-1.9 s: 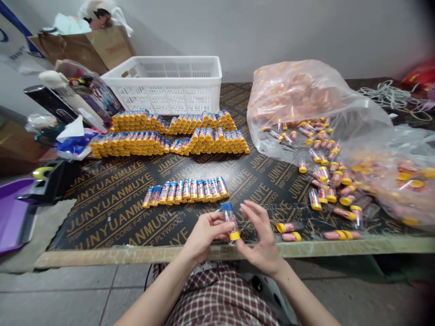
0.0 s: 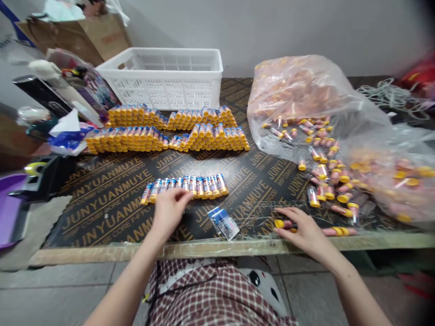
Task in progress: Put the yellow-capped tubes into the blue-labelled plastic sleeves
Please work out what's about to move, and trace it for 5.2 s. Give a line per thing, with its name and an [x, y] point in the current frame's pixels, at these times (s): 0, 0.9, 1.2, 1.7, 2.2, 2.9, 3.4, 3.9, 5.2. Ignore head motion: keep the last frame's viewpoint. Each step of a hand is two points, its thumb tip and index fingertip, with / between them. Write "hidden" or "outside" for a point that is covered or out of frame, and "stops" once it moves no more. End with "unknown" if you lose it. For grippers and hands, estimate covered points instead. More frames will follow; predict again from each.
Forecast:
yellow-capped tube: [285, 224] [274, 207] [254, 207] [241, 216] [236, 222] [240, 229] [151, 188] hidden [147, 192]
blue-labelled plastic sleeve: hidden [218, 208] [217, 200] [221, 206] [231, 215] [238, 223] [152, 183] hidden [147, 190]
yellow-capped tube: [290, 224] [290, 224] [290, 224] [290, 224] [290, 224] [290, 224] [283, 223] [273, 220] [244, 215]
left hand: [192, 194]/[190, 197] [224, 209]/[214, 206] [218, 198]/[216, 200] [215, 197]/[216, 204] [239, 216]/[237, 215] [244, 224]/[242, 225] [159, 182]/[153, 185] [177, 190]/[177, 194] [215, 200]/[213, 203]
right hand: [276, 225]/[275, 210] [270, 212]/[267, 195] [260, 219]/[257, 207] [247, 228]/[241, 214] [245, 235]/[245, 202] [245, 244]/[242, 205] [279, 224]/[274, 212] [265, 222]/[263, 215] [254, 231]/[252, 218]

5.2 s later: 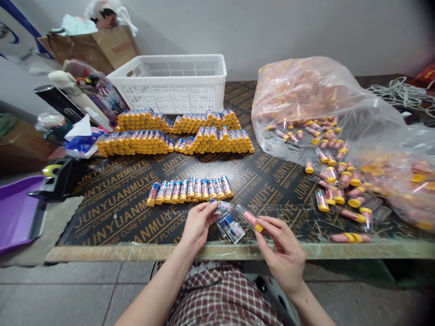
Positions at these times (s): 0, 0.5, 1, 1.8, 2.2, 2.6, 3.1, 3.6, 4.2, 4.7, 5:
yellow-capped tube: [249, 218] [234, 221] [239, 234] [226, 184] hidden hidden hidden hidden hidden hidden hidden
blue-labelled plastic sleeve: [223, 207] [223, 211] [238, 230] [224, 181] hidden hidden hidden hidden hidden hidden hidden
bunch of yellow-capped tubes: [336, 184] [336, 184] [336, 184] [336, 184] [336, 184] [371, 182] [351, 210] [328, 213] stops
yellow-capped tube: hidden hidden hidden hidden hidden hidden hidden hidden [271, 232] [267, 228] [264, 219]
blue-labelled plastic sleeve: hidden hidden hidden hidden hidden hidden hidden hidden [232, 229] [230, 226] [225, 213]
left hand: [220, 202]/[217, 205] [220, 202]/[219, 206] [243, 225]/[241, 224] [232, 179]/[222, 171] [235, 175]/[223, 173] [242, 218]/[234, 217] [226, 225]/[222, 223] [221, 216]/[222, 212] [227, 221]/[222, 223] [224, 219]/[221, 221] [227, 214]/[217, 211]
right hand: [259, 234]/[257, 222] [250, 237]/[242, 224] [247, 247]/[243, 211] [257, 229]/[261, 198] [305, 191]/[317, 175] [319, 165]/[333, 158] [290, 208]/[289, 184] [285, 157]/[290, 151] [263, 216]/[254, 207] [263, 229]/[263, 229] [260, 222]/[260, 216]

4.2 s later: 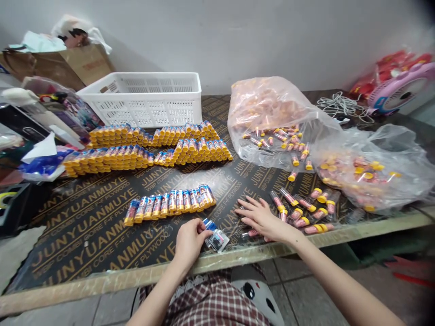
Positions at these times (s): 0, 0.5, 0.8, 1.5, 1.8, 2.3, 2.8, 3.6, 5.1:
yellow-capped tube: [251, 235] [246, 231] [241, 223] [220, 227] [214, 236] [218, 240] [220, 239] [193, 201] hidden
blue-labelled plastic sleeve: [215, 237] [213, 234] [206, 222] [201, 218] [200, 220] [216, 234] [218, 234] [193, 197] hidden
yellow-capped tube: hidden hidden hidden [245, 216] [245, 216] [245, 216] [245, 216] [247, 216] [228, 227]
left hand: [210, 230]/[205, 233] [207, 229]/[203, 231] [207, 223]/[198, 221] [194, 212]/[195, 218] [203, 216]/[202, 213] [224, 237]/[222, 234] [226, 240]/[224, 232] [205, 200]/[199, 200] [198, 213]/[197, 219]
right hand: [243, 219]/[235, 212] [243, 233]/[243, 233] [238, 226]/[238, 220] [230, 241]/[225, 230] [228, 244]/[218, 232] [227, 253]/[217, 217] [226, 254]/[222, 217] [245, 218]/[243, 208] [237, 240]/[231, 228]

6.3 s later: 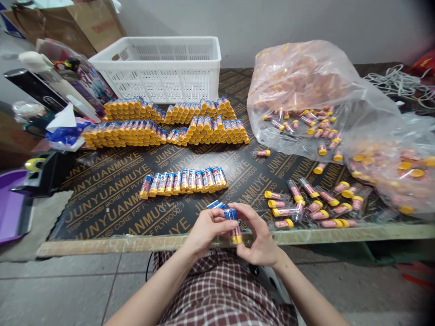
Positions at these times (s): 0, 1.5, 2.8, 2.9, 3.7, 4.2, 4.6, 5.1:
yellow-capped tube: hidden [258, 174] [229, 217] [229, 218] [235, 230] [197, 187] [194, 180] hidden
blue-labelled plastic sleeve: hidden [224, 214] [216, 206] [218, 209] [233, 224] [195, 183] [193, 176] hidden
yellow-capped tube: hidden hidden [273, 194] [273, 194] [273, 194] [273, 194] [272, 191] [264, 202]
left hand: [239, 224]/[236, 218] [218, 209]/[217, 213] [216, 198]/[214, 199] [224, 206]/[218, 198] [240, 226]/[238, 224] [206, 186]/[199, 186] [202, 172]/[195, 171] [218, 211]/[216, 215]
right hand: [242, 242]/[235, 206] [259, 180]/[254, 171] [245, 230]/[234, 218] [242, 231]/[237, 213] [244, 245]/[236, 206] [259, 205]/[262, 180] [273, 194]/[270, 189] [264, 203]/[255, 198]

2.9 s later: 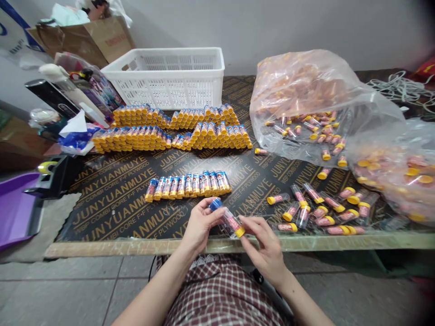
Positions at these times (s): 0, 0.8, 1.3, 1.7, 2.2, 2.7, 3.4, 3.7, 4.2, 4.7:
yellow-capped tube: [233, 223] [239, 234] [201, 191] [198, 184] hidden hidden hidden hidden hidden hidden
blue-labelled plastic sleeve: [222, 213] [237, 229] [200, 187] [197, 181] hidden hidden hidden hidden hidden hidden
yellow-capped tube: [278, 198] [278, 198] [278, 198] [276, 197] [267, 206] [268, 217] [245, 218] [237, 224] [231, 229] [238, 232]
blue-labelled plastic sleeve: hidden hidden hidden hidden [227, 219] [225, 211] [221, 208] [223, 212] [227, 216] [236, 227]
left hand: [228, 210]/[221, 202] [244, 230]/[242, 229] [210, 190]/[203, 191] [206, 176]/[199, 175] [222, 215]/[219, 219] [224, 209]/[213, 208] [216, 200]/[215, 206] [216, 199]/[214, 205] [230, 212]/[227, 207] [243, 230]/[239, 223]
right hand: [246, 236]/[240, 218] [248, 250]/[240, 210] [263, 210]/[266, 185] [277, 200]/[273, 195] [267, 208]/[259, 203] [259, 214]/[259, 211] [253, 232]/[249, 221] [248, 235]/[241, 225] [240, 240]/[237, 222] [245, 248]/[239, 210]

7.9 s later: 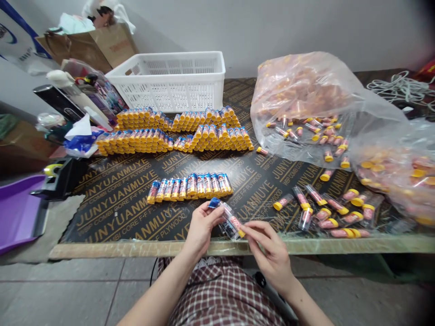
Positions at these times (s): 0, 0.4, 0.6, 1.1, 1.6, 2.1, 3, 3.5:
yellow-capped tube: [234, 223] [241, 234] [243, 240] [242, 238] [176, 188] hidden hidden hidden
blue-labelled plastic sleeve: [220, 210] [237, 225] [240, 231] [239, 231] [177, 184] hidden hidden hidden
yellow-capped tube: [283, 202] [283, 202] [283, 202] [283, 202] [283, 202] [284, 202] [257, 212] [249, 216]
blue-labelled plastic sleeve: hidden hidden hidden hidden hidden [228, 221] [225, 212] [220, 207]
left hand: [224, 206]/[222, 205] [243, 225]/[242, 227] [247, 232]/[246, 233] [246, 231]/[246, 232] [197, 183]/[190, 186] [217, 204]/[213, 208] [224, 210]/[214, 210] [223, 208]/[216, 205]
right hand: [251, 238]/[241, 226] [249, 243]/[247, 211] [250, 252]/[242, 215] [250, 253]/[245, 214] [249, 229]/[261, 195] [282, 206]/[276, 196] [264, 221]/[262, 213] [259, 232]/[258, 221]

